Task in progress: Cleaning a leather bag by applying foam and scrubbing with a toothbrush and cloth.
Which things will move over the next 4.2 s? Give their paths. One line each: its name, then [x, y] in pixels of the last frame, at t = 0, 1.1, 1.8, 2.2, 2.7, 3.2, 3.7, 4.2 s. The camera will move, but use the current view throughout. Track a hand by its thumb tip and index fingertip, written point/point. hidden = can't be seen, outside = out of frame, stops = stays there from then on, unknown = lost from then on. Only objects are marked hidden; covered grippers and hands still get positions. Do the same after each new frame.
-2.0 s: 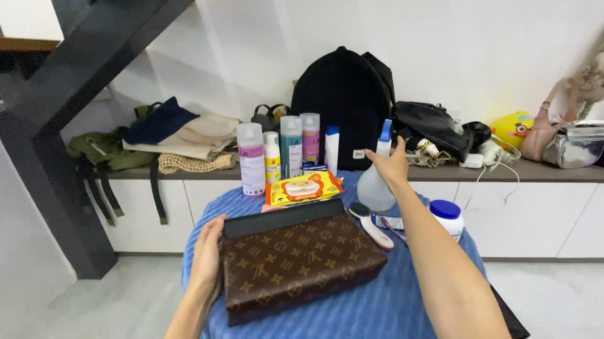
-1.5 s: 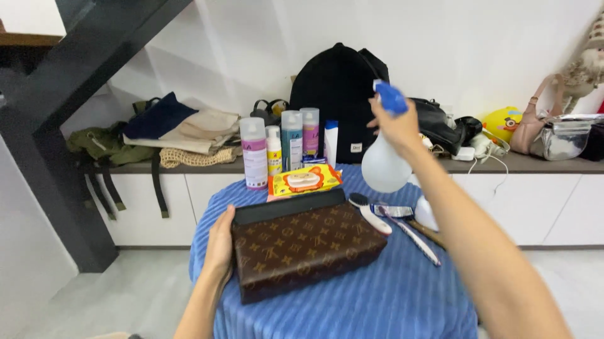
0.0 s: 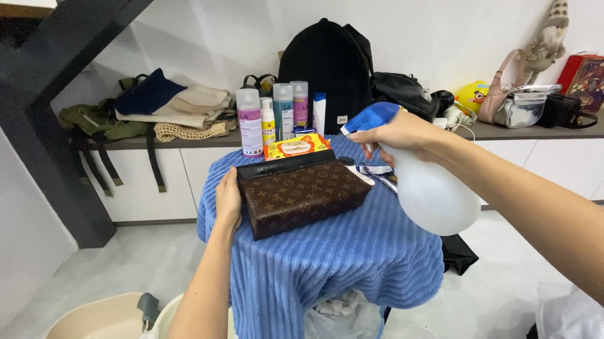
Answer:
translucent spray bottle with blue trigger: [427, 184] [384, 209] [378, 123] [366, 130] stops
purple and white toothbrush: [387, 183] [387, 183] [387, 183] [387, 183] [387, 183] [388, 179] [417, 160] [433, 158]
left hand: [237, 164]/[239, 167] [236, 168]/[237, 168] [241, 163]/[241, 166] [234, 166]/[241, 166] [235, 165]/[236, 167] [226, 172]/[234, 171] [302, 130]/[304, 125] [381, 177]/[376, 166]
right hand: [355, 139]/[370, 152] [315, 167]/[311, 158] [371, 75]/[379, 77] [360, 93]/[372, 88] [364, 138]/[372, 113] [390, 190]/[395, 190] [404, 175]/[407, 171] [408, 170]/[406, 171]

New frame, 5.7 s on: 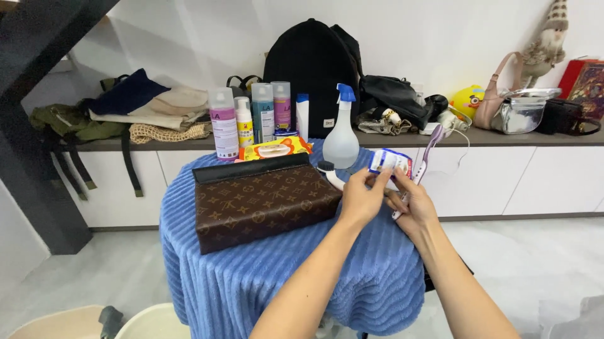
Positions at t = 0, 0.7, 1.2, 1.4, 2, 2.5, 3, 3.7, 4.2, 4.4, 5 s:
purple and white toothbrush: [422, 169] [417, 166] [410, 166] [400, 167] [405, 166] [408, 167] [409, 172] [430, 157] [457, 155] [470, 151] [439, 163]
blue and white sachet: [391, 165] [383, 170] [381, 171] [371, 168] [358, 168] [367, 168] [369, 170] [374, 173] [359, 147] [357, 148] [356, 152]
left hand: [390, 172]/[386, 178] [374, 156]/[383, 163] [379, 158]/[379, 155] [366, 149]/[372, 152] [339, 137]/[358, 158] [360, 142]/[365, 156] [366, 144]/[367, 159] [368, 156]/[372, 164] [350, 144]/[352, 144] [348, 146]/[347, 143] [357, 132]/[336, 132]
right hand: [398, 168]/[399, 175] [390, 172]/[390, 175] [387, 174]/[386, 175] [419, 163]/[384, 164] [385, 194]/[381, 186] [391, 196]/[388, 184] [402, 198]/[397, 186] [395, 178]/[390, 171] [396, 177]/[392, 174] [397, 176]/[393, 173] [389, 183]/[391, 175]

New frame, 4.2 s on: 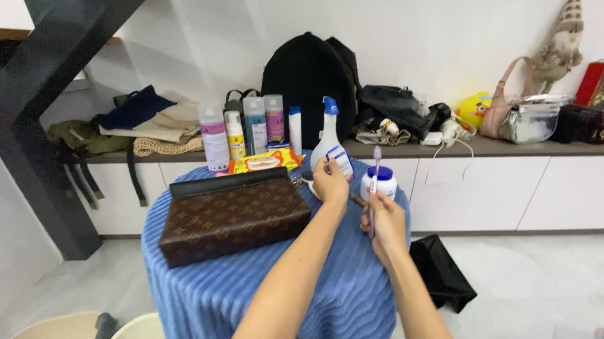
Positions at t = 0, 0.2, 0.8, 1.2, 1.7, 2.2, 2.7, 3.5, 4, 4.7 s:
purple and white toothbrush: [374, 186] [376, 184] [374, 187] [358, 177] [101, 331] outside outside [108, 321] [259, 194] [256, 189]
left hand: [332, 160]/[334, 160] [335, 160]/[335, 158] [339, 148]/[320, 147] [209, 134]/[220, 121] outside outside outside outside [146, 192]/[157, 183] [175, 191]/[177, 186]
right hand: [373, 195]/[371, 191] [374, 194]/[373, 190] [367, 200]/[372, 192] [354, 198]/[362, 182] outside/[107, 328] outside outside outside/[112, 318] [275, 216]/[263, 192] [271, 199]/[266, 189]

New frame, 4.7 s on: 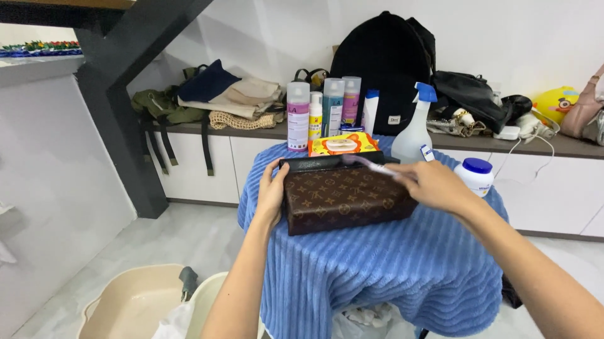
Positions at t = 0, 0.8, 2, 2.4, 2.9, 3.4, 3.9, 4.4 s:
purple and white toothbrush: [379, 169] [370, 188] [377, 200] [404, 186] [405, 191] [400, 198] [387, 207] [364, 213]
right hand: [399, 179]/[387, 169] [388, 200]/[381, 191] [395, 210]/[387, 203] [418, 197]/[417, 191] [422, 203]/[422, 198] [417, 211]/[417, 203] [405, 218]/[402, 211] [385, 225]/[377, 216]

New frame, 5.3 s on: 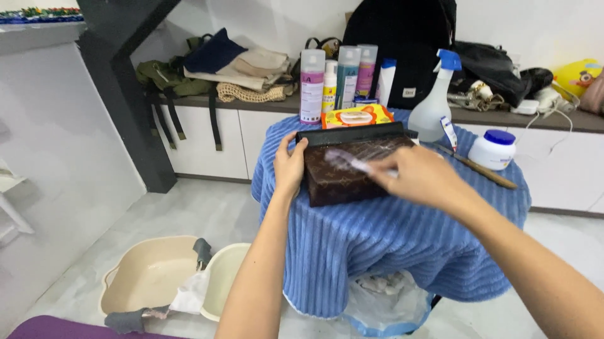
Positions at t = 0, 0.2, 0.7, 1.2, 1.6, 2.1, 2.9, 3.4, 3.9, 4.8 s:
purple and white toothbrush: [361, 166] [388, 154] [353, 162] [394, 150] [404, 154] [420, 149] [409, 169] [434, 175] [450, 169] [460, 187]
right hand: [374, 174]/[375, 172] [400, 165]/[401, 162] [369, 173]/[365, 172] [404, 161]/[409, 159] [416, 164]/[416, 163] [433, 160]/[436, 156] [428, 179]/[420, 175] [445, 186]/[442, 180] [469, 184]/[462, 176] [483, 206]/[475, 199]

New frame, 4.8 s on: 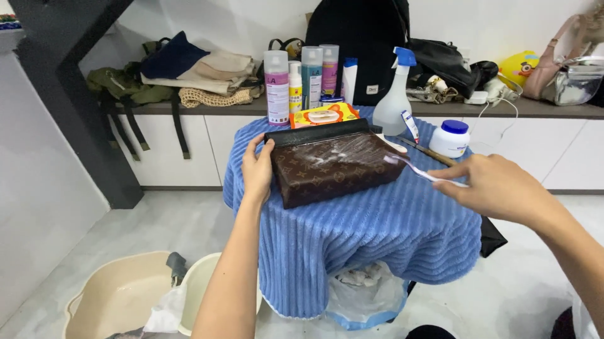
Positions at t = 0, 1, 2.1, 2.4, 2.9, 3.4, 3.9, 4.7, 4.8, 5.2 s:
purple and white toothbrush: [424, 173] [415, 172] [410, 157] [416, 154] [407, 148] [410, 140] [404, 144] [395, 135] [386, 143] [396, 144]
right hand: [445, 189]/[438, 183] [435, 189]/[425, 179] [426, 168]/[421, 162] [430, 163]/[425, 157] [423, 157]/[412, 151] [427, 146]/[419, 143] [420, 151]/[412, 147] [408, 142]/[402, 139] [403, 148]/[397, 145] [412, 152]/[409, 147]

